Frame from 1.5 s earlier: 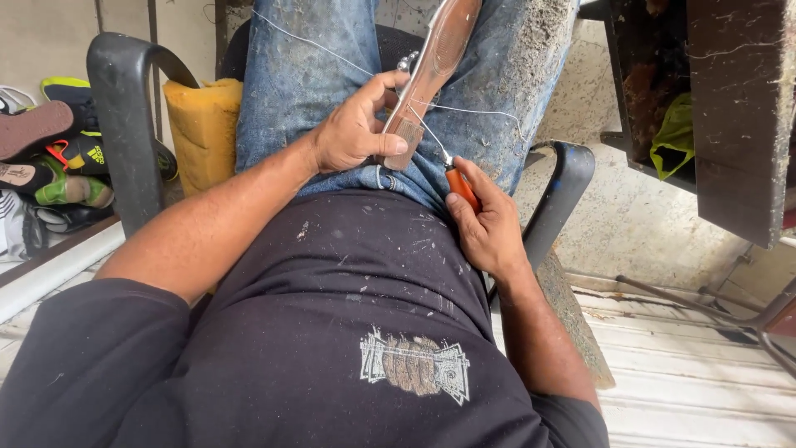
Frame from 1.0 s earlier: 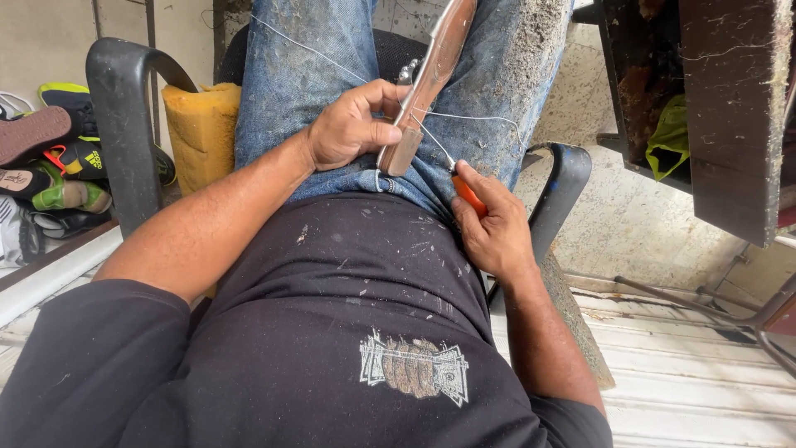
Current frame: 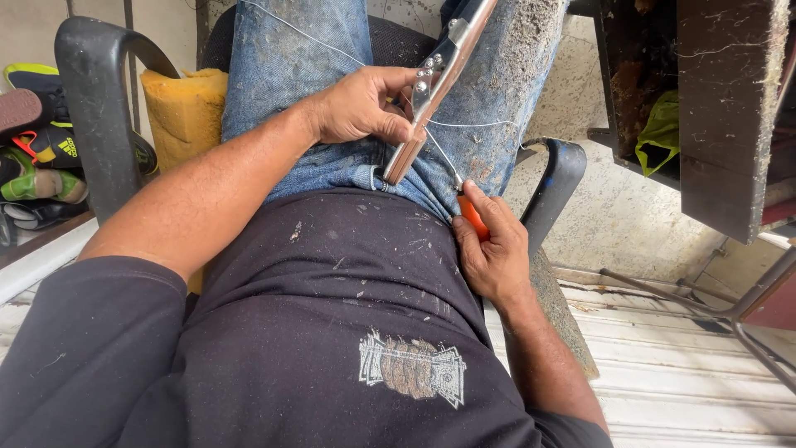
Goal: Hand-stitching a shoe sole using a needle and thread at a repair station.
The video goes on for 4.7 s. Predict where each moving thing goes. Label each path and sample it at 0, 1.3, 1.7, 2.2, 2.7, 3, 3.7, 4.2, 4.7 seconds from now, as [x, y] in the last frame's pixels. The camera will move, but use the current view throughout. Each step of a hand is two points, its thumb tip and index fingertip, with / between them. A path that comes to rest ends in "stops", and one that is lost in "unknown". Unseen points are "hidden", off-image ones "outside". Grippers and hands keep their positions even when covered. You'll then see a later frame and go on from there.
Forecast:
orange-handled stitching awl: [468, 207] [466, 177] [470, 176] [467, 174] [446, 170] [427, 146] hidden hidden hidden
white stitching thread: [353, 60] [353, 60] [353, 60] [353, 60] [353, 60] [363, 70] [355, 92] [410, 122] [398, 124]
left hand: [412, 141]/[440, 93] [398, 154]/[440, 90] [399, 153]/[439, 96] [399, 151]/[432, 110] [403, 153]/[433, 115] [420, 160]/[439, 83] [305, 65]/[304, 72] [401, 123]/[416, 121] [393, 156]/[393, 141]
right hand: [459, 217]/[469, 184] [473, 194]/[469, 164] [467, 196]/[469, 162] [466, 191]/[466, 158] [442, 185]/[445, 155] [428, 171]/[434, 149] [436, 140]/[441, 144] [438, 139]/[439, 140] [422, 142]/[442, 154]

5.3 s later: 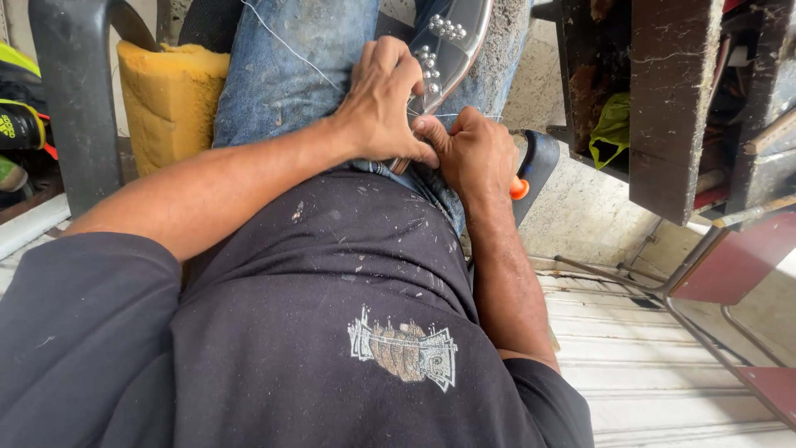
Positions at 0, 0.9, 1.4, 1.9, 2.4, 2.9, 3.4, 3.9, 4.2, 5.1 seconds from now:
silver beaded sandal with brown sole: [445, 70] [412, 75] [409, 71] [412, 66] [411, 59] [417, 28] [402, 67] [402, 67] [402, 67] [409, 64]
orange-handled stitching awl: [515, 187] [479, 175] [469, 200] stops
white stitching thread: [326, 77] [433, 124] [444, 113] [427, 114] [439, 104] [445, 103] [380, 88] [432, 107] [426, 114] [384, 103]
left hand: [435, 163]/[412, 89] [416, 119]/[396, 100] [411, 131]/[402, 65] [418, 129]/[400, 72] [412, 124]/[400, 66] [437, 121]/[415, 82] outside/[489, 3] [390, 123]/[354, 92] [368, 105]/[350, 143] [384, 116]/[355, 126]
right hand: [416, 118]/[458, 143] [485, 187]/[476, 171] [471, 139]/[477, 136] [458, 138]/[469, 136] [483, 116]/[468, 118] [467, 112]/[466, 125] [442, 88]/[428, 54] [478, 132]/[476, 144] [473, 148]/[474, 159] [388, 125]/[428, 113]

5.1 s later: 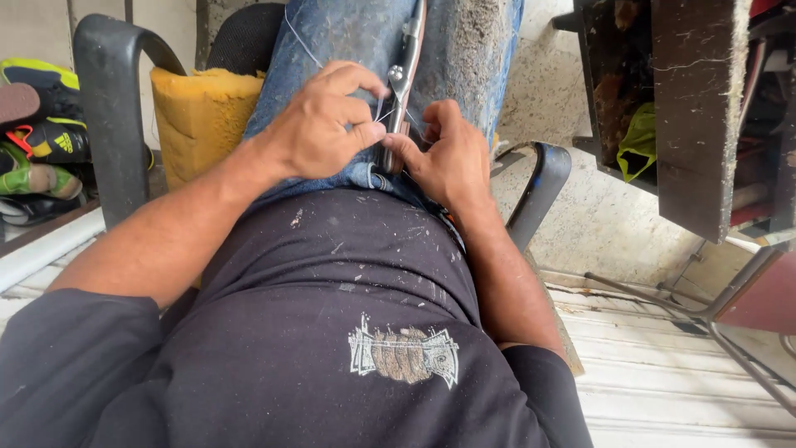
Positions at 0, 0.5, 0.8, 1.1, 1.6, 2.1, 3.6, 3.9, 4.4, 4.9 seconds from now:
silver beaded sandal with brown sole: [405, 77] [391, 84] [400, 79] [400, 79] [412, 67] [429, 78] [434, 83] [429, 84] [435, 91] [427, 81]
orange-handled stitching awl: [448, 209] [448, 209] [448, 209] [457, 211] [487, 216] [457, 178] [456, 174] [447, 168] [427, 167] hidden
white stitching thread: [383, 116] [356, 135] [363, 107] [344, 91] [336, 69] [336, 69] [336, 69] [336, 69] [336, 69] [371, 107]
left hand: [380, 128]/[354, 138] [338, 158]/[304, 186] [262, 109]/[264, 126] [293, 83]/[235, 31] [405, 128]/[401, 62] [395, 141]/[418, 77] [398, 148]/[423, 103] [392, 148]/[419, 103] [398, 150]/[423, 109] [399, 162]/[422, 102]
right hand: [386, 137]/[428, 124] [367, 149]/[404, 125] [413, 145]/[470, 90] [463, 216]/[481, 203] [479, 227]/[471, 205] [449, 195]/[452, 164] [471, 194]/[468, 166] [464, 188]/[460, 160] [438, 175]/[434, 148] [408, 139]/[425, 135]

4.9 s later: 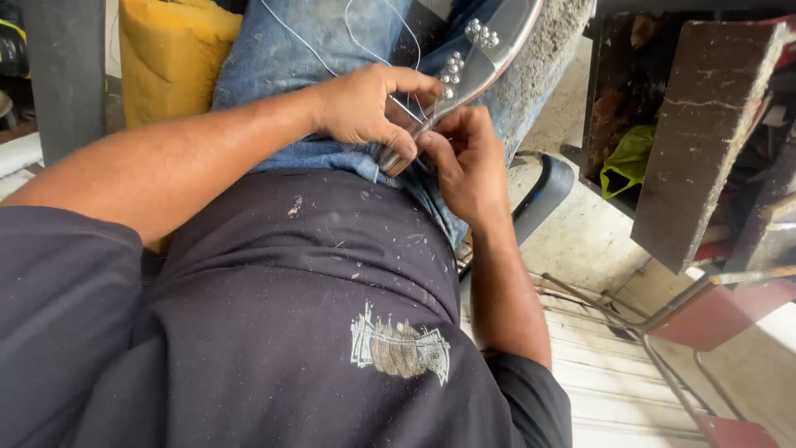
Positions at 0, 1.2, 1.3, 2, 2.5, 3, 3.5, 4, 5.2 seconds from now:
silver beaded sandal with brown sole: [458, 80] [465, 107] [462, 109] [463, 109] [464, 110] [464, 108] [464, 107] [463, 104] [412, 80]
white stitching thread: [396, 100] [369, 112] [368, 119] [416, 109] [422, 117] [430, 133] [447, 164] [342, 96] [404, 99]
left hand: [412, 162]/[446, 101] [346, 86]/[326, 26] [357, 56]/[334, 29] [405, 136]/[434, 75] outside [410, 129]/[412, 110] [421, 121]/[425, 133] [415, 145]/[438, 132] [394, 138]/[392, 95]
right hand: [426, 140]/[445, 139] [442, 153]/[451, 157] [442, 153]/[450, 155] [445, 151]/[451, 151] [439, 152]/[452, 145] [446, 151]/[452, 149] [445, 151]/[451, 148] [440, 149]/[448, 142] [456, 185]/[473, 189]

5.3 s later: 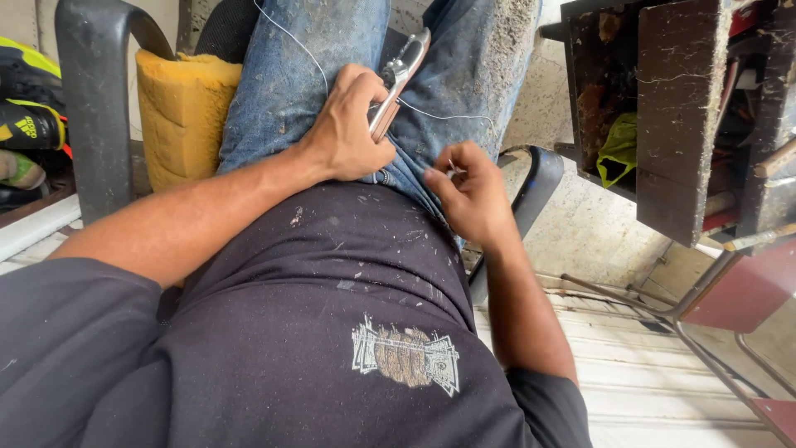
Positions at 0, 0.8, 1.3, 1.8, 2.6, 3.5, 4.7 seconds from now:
silver beaded sandal with brown sole: [393, 90] [395, 94] [375, 92] [372, 92] [371, 89] [382, 79] [381, 72]
orange-handled stitching awl: [454, 174] [429, 173] [404, 118] [369, 110] [368, 108] [462, 150] hidden
white stitching thread: [423, 113] [423, 113] [423, 113] [423, 113] [423, 113] [402, 80] [412, 90]
left hand: [377, 140]/[375, 105] [379, 146]/[371, 120] [338, 132]/[338, 112] [335, 142]/[336, 112] [337, 142]/[336, 111] [336, 130]/[337, 121] [356, 98]/[345, 99]
right hand: [429, 170]/[442, 166] [408, 116]/[420, 94] [410, 120]/[403, 137] [374, 112]/[369, 116] [369, 111]/[369, 122] [483, 71]/[477, 92] [430, 165]/[443, 145]

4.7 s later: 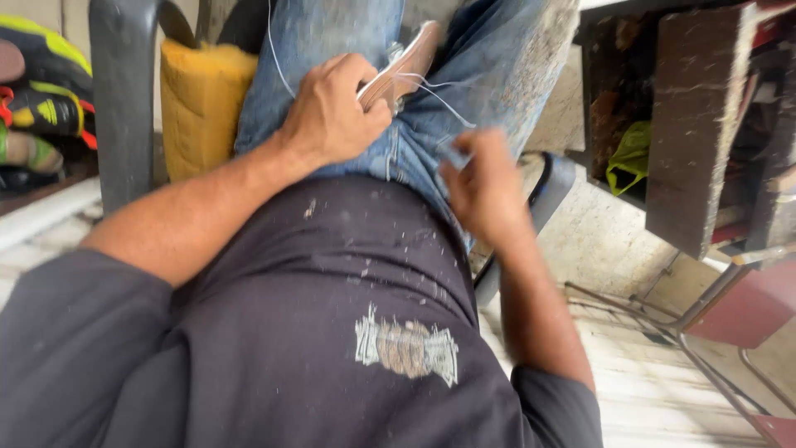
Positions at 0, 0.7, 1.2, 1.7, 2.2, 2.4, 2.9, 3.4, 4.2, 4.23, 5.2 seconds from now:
silver beaded sandal with brown sole: [400, 72] [431, 52] [446, 33] [446, 33] [453, 53] [456, 53] [463, 39] [486, 19] [486, 19] [486, 19] [457, 55]
white stitching thread: [429, 91] [457, 83] [470, 69] [456, 65] [476, 93] [472, 117] [329, 34] [484, 88] [464, 87] [462, 89] hidden
left hand: [374, 97]/[364, 97] [432, 131]/[412, 81] [448, 67]/[437, 75] [443, 72]/[435, 80] [445, 123]/[445, 47] [445, 131]/[445, 59] [425, 124]/[435, 50] [479, 88]/[462, 79] [390, 95]/[383, 77] [401, 99]/[383, 87] unknown
right hand: [445, 165]/[459, 146] [475, 103]/[484, 90] [475, 95]/[497, 85] [453, 74]/[487, 75] [521, 113]/[533, 105] [500, 147]/[521, 142] [467, 75]/[461, 41] [501, 101]/[497, 101] [518, 124]/[514, 136] [524, 130]/[518, 141] [400, 103]/[439, 91]

